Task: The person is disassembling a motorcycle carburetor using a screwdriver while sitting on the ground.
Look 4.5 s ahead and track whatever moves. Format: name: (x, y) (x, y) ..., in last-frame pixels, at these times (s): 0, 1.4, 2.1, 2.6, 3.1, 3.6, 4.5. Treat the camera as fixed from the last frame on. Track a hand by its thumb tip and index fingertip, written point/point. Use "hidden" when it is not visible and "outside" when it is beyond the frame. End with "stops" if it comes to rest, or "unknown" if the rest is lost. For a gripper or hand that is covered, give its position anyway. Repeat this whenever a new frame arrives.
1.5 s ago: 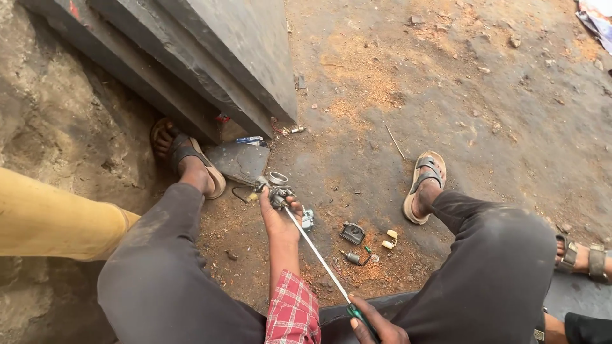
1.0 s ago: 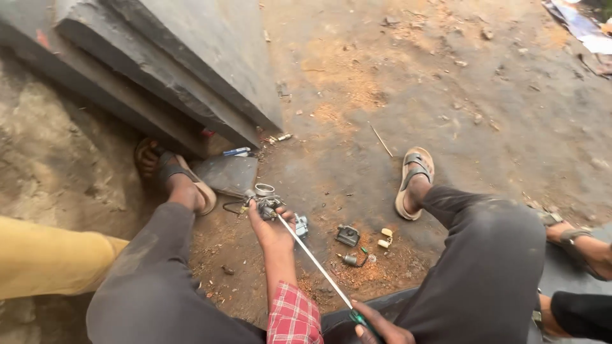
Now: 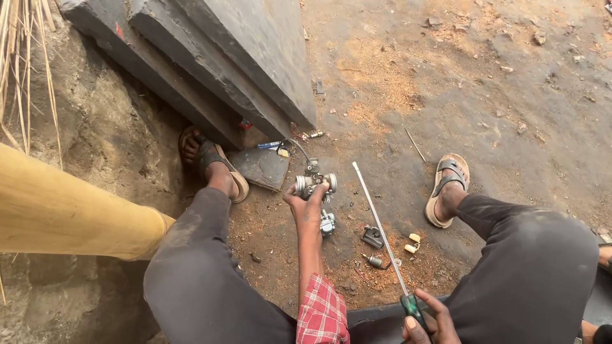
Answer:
open silver carburetor body: (316, 183) (296, 181) (293, 182) (288, 180) (298, 179) (306, 180) (314, 184)
long green-handled screwdriver: (387, 247) (368, 258) (371, 247) (394, 228) (414, 160) (401, 150) (381, 157)
left hand: (326, 185)/(296, 184) (272, 185)/(298, 171) (269, 184)/(293, 168) (263, 184)/(291, 165) (274, 176)/(302, 162) (282, 177)/(309, 167) (290, 179)/(315, 176)
right hand: (409, 315)/(422, 295) (394, 325)/(401, 300) (398, 315)/(399, 292) (422, 279)/(417, 256) (423, 183)/(428, 164) (406, 180)/(409, 158) (385, 194)/(385, 190)

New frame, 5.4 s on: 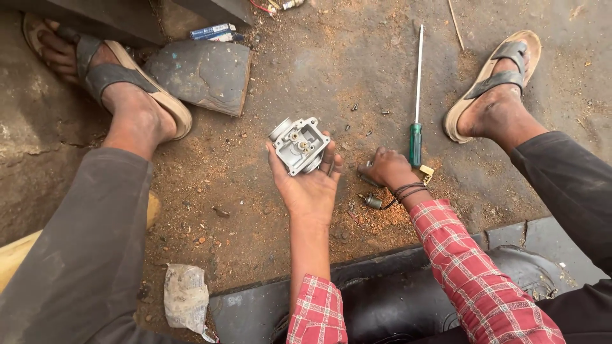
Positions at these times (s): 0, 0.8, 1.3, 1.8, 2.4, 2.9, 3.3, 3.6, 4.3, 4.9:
open silver carburetor body: (300, 146) (296, 161) (271, 213) (285, 191) (291, 185) (293, 184) (295, 186) (301, 183) (306, 180) (308, 182)
dark square metal float bowl cover: (369, 174) (455, 136) (459, 170) (389, 149) (358, 171) stops
cream plastic twin float: (427, 174) (427, 174) (427, 174) (427, 174) (427, 174) (427, 174) (427, 174) (427, 174) (425, 175) (436, 141)
left hand: (265, 147)/(304, 129) (238, 151)/(305, 137) (222, 214)/(264, 185) (249, 195)/(281, 174) (256, 185)/(281, 171) (262, 183)/(286, 173) (264, 183)/(288, 172) (270, 179)/(295, 169) (274, 178)/(297, 169) (278, 179)/(301, 169)
right hand: (357, 166)/(383, 150) (431, 134)/(424, 54) (469, 110)/(427, 126) (391, 115)/(388, 131) (361, 153)/(379, 163) (391, 137)/(397, 146) (438, 181)/(439, 172) (418, 197)/(431, 165) (421, 190)/(434, 163) (438, 159)/(441, 126)

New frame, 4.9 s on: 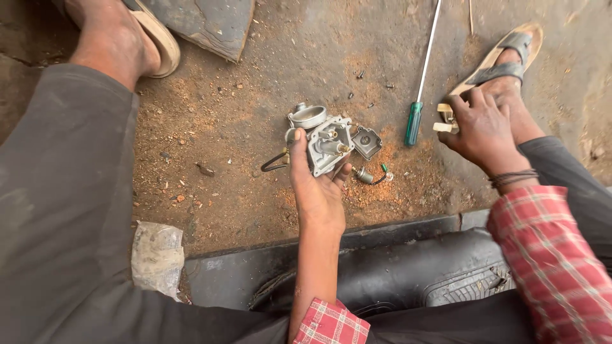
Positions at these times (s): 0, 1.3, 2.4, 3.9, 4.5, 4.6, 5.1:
open silver carburetor body: (326, 143) (348, 179) (357, 206) (371, 212) (377, 212) (379, 214) (382, 214)
cream plastic twin float: (446, 118) (519, 305) (513, 343) (422, 315) (423, 309) (423, 303) (423, 297)
left hand: (296, 135)/(316, 127) (304, 172)/(355, 161) (313, 203)/(363, 192) (333, 202)/(383, 196) (342, 202)/(386, 199) (343, 203)/(388, 199) (346, 202)/(389, 200)
right hand: (441, 136)/(451, 103) (451, 282)/(464, 193) (465, 309)/(462, 214) (406, 280)/(421, 212) (404, 279)/(416, 208) (398, 275)/(409, 200) (409, 269)/(415, 206)

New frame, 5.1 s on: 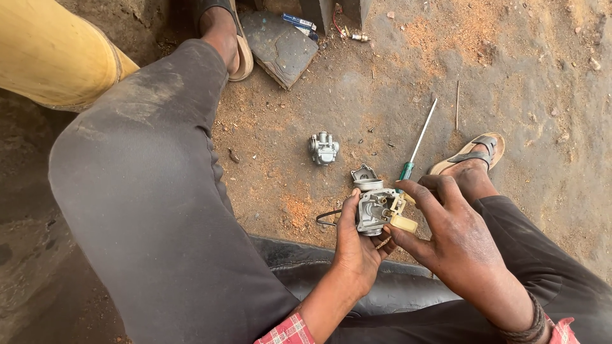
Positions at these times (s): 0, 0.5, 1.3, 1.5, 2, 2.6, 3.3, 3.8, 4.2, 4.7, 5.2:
open silver carburetor body: (376, 209) (373, 203) (368, 199) (369, 200) (370, 201) (369, 204) (376, 212) (380, 215) (378, 224) (379, 222) (372, 216)
cream plastic twin float: (403, 212) (404, 212) (384, 215) (384, 215) (385, 215) (382, 218) (388, 218) (388, 223) (386, 231) (386, 233) (373, 236)
left hand: (353, 193)/(382, 202) (345, 193)/(376, 190) (344, 199)/(381, 194) (344, 199)/(380, 194) (347, 202)/(381, 197) (347, 203)/(380, 199) (354, 199)/(385, 200) (359, 200)/(393, 208) (356, 208)/(389, 222) (350, 211)/(381, 222) (379, 224)/(359, 202)
right hand: (393, 234)/(402, 185) (383, 237)/(402, 181) (360, 231)/(397, 183) (360, 232)/(401, 186) (358, 231)/(401, 185) (357, 241)/(397, 186) (400, 218)/(400, 200) (399, 217)/(399, 205) (397, 223)/(397, 215) (402, 228)/(403, 217) (396, 234)/(401, 224)

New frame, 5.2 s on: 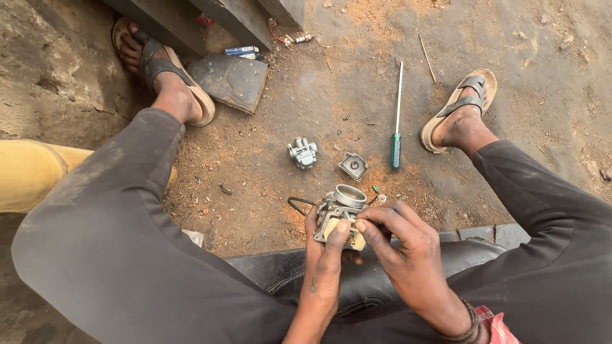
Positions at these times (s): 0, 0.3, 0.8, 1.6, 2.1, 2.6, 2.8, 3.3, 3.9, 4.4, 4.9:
left hand: (342, 222)/(332, 203) (349, 227)/(330, 200) (344, 224)/(338, 206) (346, 228)/(343, 205) (343, 225)/(343, 208) (342, 224)/(341, 209) (345, 227)/(341, 208) (349, 228)/(352, 213) (348, 230)/(352, 216) (348, 229)/(348, 212) (348, 230)/(347, 213)
right hand: (361, 228)/(363, 216) (362, 230)/(364, 221) (363, 234)/(358, 221) (361, 238)/(358, 219) (356, 245)/(354, 219) (350, 250)/(355, 215) (358, 244)/(358, 218) (361, 245)/(360, 222) (359, 253)/(359, 223) (352, 261)/(359, 212) (352, 263)/(355, 212)

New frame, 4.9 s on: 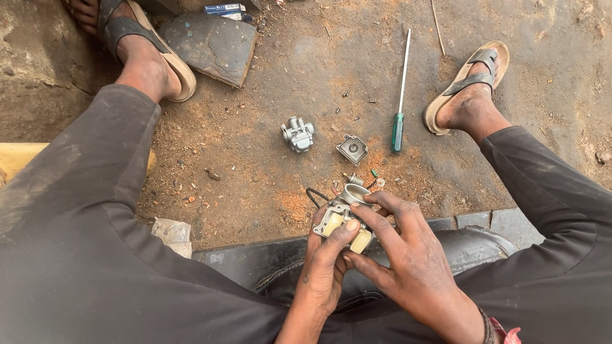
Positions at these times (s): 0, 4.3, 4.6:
open silver carburetor body: (347, 216) hidden (324, 224)
cream plastic twin float: (346, 232) hidden (313, 241)
small metal float pin: hidden (395, 150) (390, 179)
right hand: (351, 259)/(357, 205) (405, 131)/(391, 137) (476, 328)/(467, 319)

